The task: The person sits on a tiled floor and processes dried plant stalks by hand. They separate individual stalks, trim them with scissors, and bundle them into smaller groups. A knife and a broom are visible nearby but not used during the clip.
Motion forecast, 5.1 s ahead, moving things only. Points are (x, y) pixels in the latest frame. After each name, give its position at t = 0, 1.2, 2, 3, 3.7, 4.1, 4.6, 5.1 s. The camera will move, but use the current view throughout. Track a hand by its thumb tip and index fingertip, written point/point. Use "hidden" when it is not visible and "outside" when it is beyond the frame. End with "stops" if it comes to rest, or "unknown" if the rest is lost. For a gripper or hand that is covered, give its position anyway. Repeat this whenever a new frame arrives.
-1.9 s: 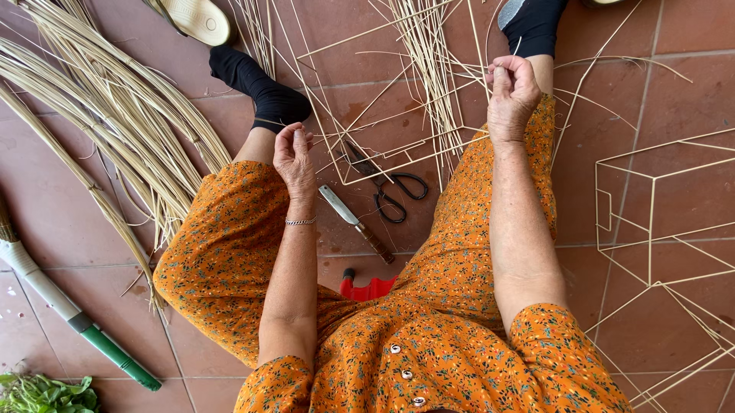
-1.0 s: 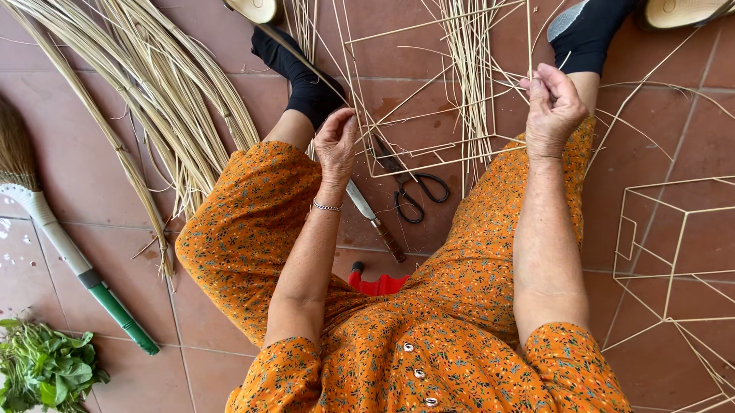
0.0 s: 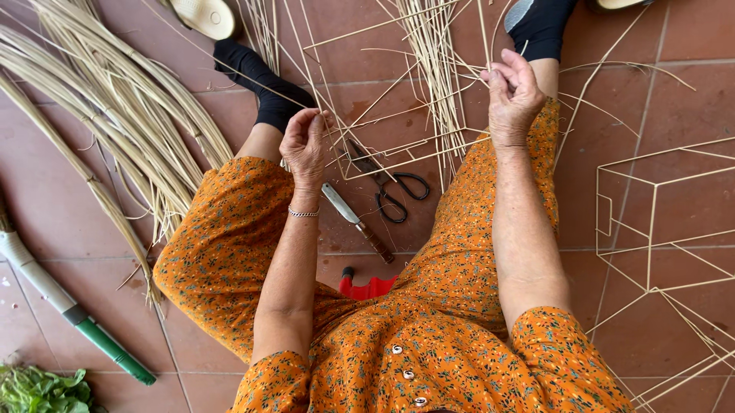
black scissors: (385, 181) (385, 181) (385, 181) (383, 190) (378, 220) (377, 221) (382, 206) (400, 162)
box-shaped stick frame: (396, 75) (382, 32) hidden hidden hidden hidden hidden hidden
long thin binding strip: (266, 88) (319, 124) (330, 251) (342, 289) (349, 283) (352, 282) (352, 281) (316, 279)
left hand: (320, 118)/(317, 109) (242, 167)/(243, 168) (262, 188)/(261, 184) (292, 183)/(294, 183) (315, 184)/(320, 185) (339, 195)/(341, 196) (334, 191)/(335, 191) (75, 300)/(83, 302)
right hand: (495, 70)/(503, 53) (501, 13)/(479, 27) (394, 171)/(396, 170) (378, 223)/(385, 182) (377, 248)/(374, 206) (373, 245)/(369, 206) (379, 219)/(377, 210) (409, 183)/(405, 150)

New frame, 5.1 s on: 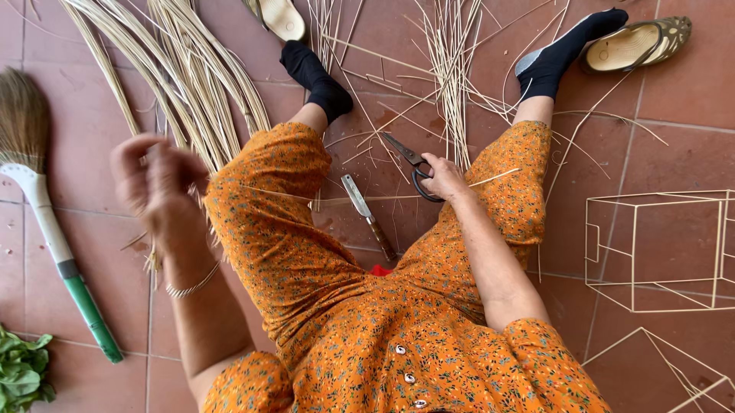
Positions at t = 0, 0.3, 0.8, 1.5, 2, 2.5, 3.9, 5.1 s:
box-shaped stick frame: hidden hidden outside (551, 31) (729, 131) (696, 131) (598, 111) (598, 111)
long thin binding strip: (345, 200) (233, 210) (30, 207) (116, 91) (300, 63) (340, 54) (449, 104) (392, 141)
small bundle of thin strips: (325, 34) (325, 34) (325, 34) (325, 34) (325, 34) (325, 34) (305, 81) (352, 127)
left hand: (161, 146)/(166, 150) outside/(1, 256) outside (44, 221)/(66, 190) (192, 137)/(215, 128) (244, 137)/(269, 137) (319, 135)/(297, 132) (364, 126)/(373, 133)
right hand: (423, 184)/(424, 156) (420, 183)/(419, 167) (444, 72)/(442, 75) (701, 139)/(670, 150) outside/(730, 179) (652, 173)/(657, 182) (432, 144)/(428, 138) (385, 129)/(385, 110)

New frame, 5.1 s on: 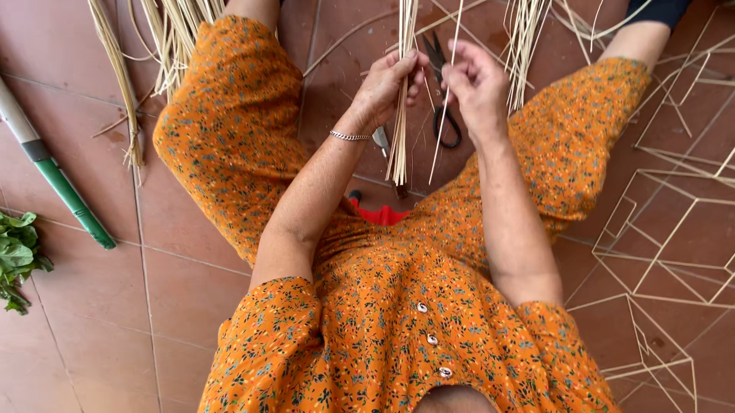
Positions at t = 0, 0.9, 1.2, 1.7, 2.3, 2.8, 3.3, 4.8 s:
long thin binding strip: (448, 86) (417, 50) hidden hidden hidden hidden hidden hidden
small bundle of thin strips: (405, 63) (403, 59) (404, 39) outside outside (387, 34) (383, 50) (440, 27)
left hand: (414, 52)/(423, 64) (409, 60)/(419, 66) (407, 47)/(417, 54) (388, 5)/(410, 7) outside (400, 46)/(413, 44) outside (403, 99)/(408, 111)
right hand: (445, 67)/(451, 38) (419, 109)/(413, 107) (414, 120)/(404, 127) (403, 133)/(388, 136) (461, 92)/(453, 95) (456, 111)/(466, 108) (417, 114)/(403, 108) (468, 34)/(465, 4)

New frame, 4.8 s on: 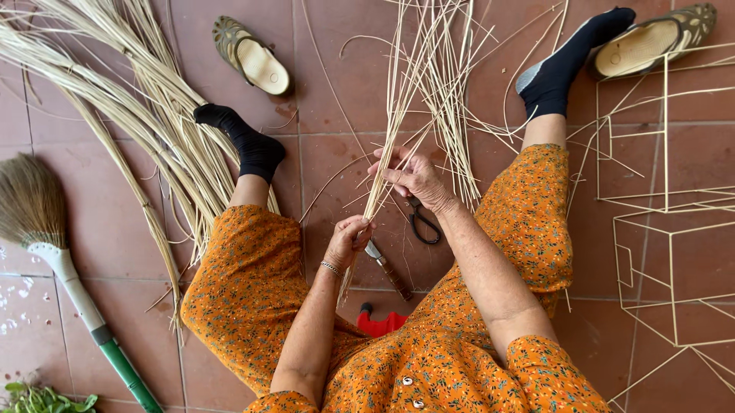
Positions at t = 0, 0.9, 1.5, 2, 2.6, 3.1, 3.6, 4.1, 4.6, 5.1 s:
small bundle of thin strips: (387, 155) (393, 155) (382, 156) (384, 159) (389, 157) (399, 163) (401, 164) (393, 163) (383, 161) (352, 152)
single thin strip: hidden hidden hidden hidden hidden hidden hidden (431, 146) (479, 111) (523, 78)
left hand: (365, 220)/(373, 227) (358, 220)/(364, 228) (356, 218)/(361, 227) (357, 218)/(363, 227) (363, 218)/(369, 223) (368, 220)/(373, 224) (368, 219)/(374, 224) (368, 216)/(374, 219) (359, 214)/(363, 214) (344, 212)/(351, 214)
right hand: (383, 172)/(376, 154) (387, 170)/(389, 136) (399, 169)/(410, 128) (415, 151)/(409, 142) (443, 139)/(451, 137) (435, 126)/(441, 122) (436, 125)/(438, 125) (483, 101)/(481, 104) unknown

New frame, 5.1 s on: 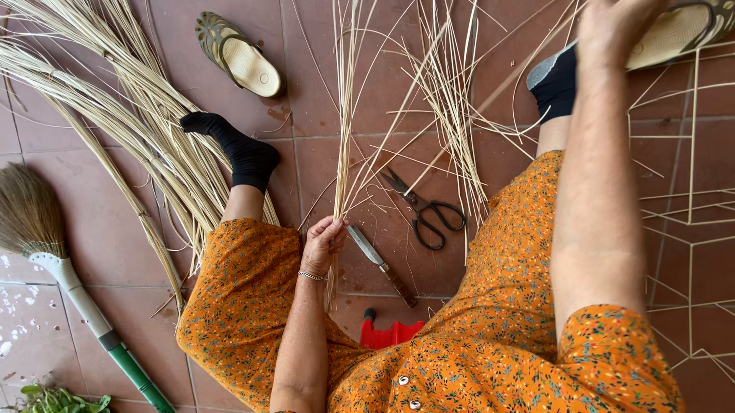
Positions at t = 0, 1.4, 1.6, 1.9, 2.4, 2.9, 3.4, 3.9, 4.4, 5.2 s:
small bundle of thin strips: (343, 161) (363, 156) (367, 158) (366, 165) (346, 155) (345, 160) (358, 166) (367, 154) (379, 157) (332, 164)
single thin strip: hidden (399, 100) (415, 80) (480, 69) (585, 52) (485, 48) (485, 48) (485, 48) (485, 48) hidden
left hand: (339, 222)/(346, 224) (350, 220)/(358, 221) (352, 221)/(360, 222) (354, 223)/(361, 222) (339, 219)/(347, 221) (344, 223)/(352, 225) (347, 226)/(358, 231) (344, 228)/(352, 235) (346, 226)/(353, 236) (345, 189)/(337, 186)
right hand: outside (424, 5)/(419, 13) outside unknown

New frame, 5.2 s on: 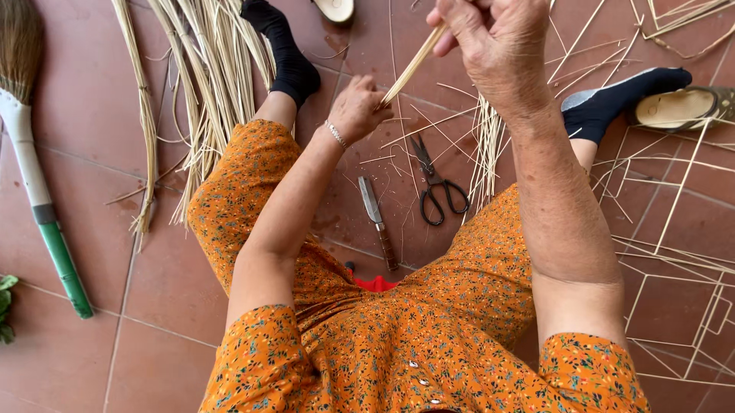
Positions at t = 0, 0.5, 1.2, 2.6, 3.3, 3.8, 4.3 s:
small bundle of thin strips: (416, 63) (370, 62) (420, 111) (482, 114) (464, 117) (449, 119) (436, 100)
left hand: (389, 113)/(383, 107) (378, 107)/(372, 101) (342, 171)/(336, 175) (475, 125)/(460, 126) (444, 136)/(445, 145) (432, 138)/(433, 139) (416, 120)/(418, 122)
right hand: outside/(435, 3) (349, 39)/(348, 36) (439, 83)/(436, 85) (380, 156)/(383, 163) (461, 133)/(458, 138) (439, 152)/(443, 148) (437, 202)/(447, 183)

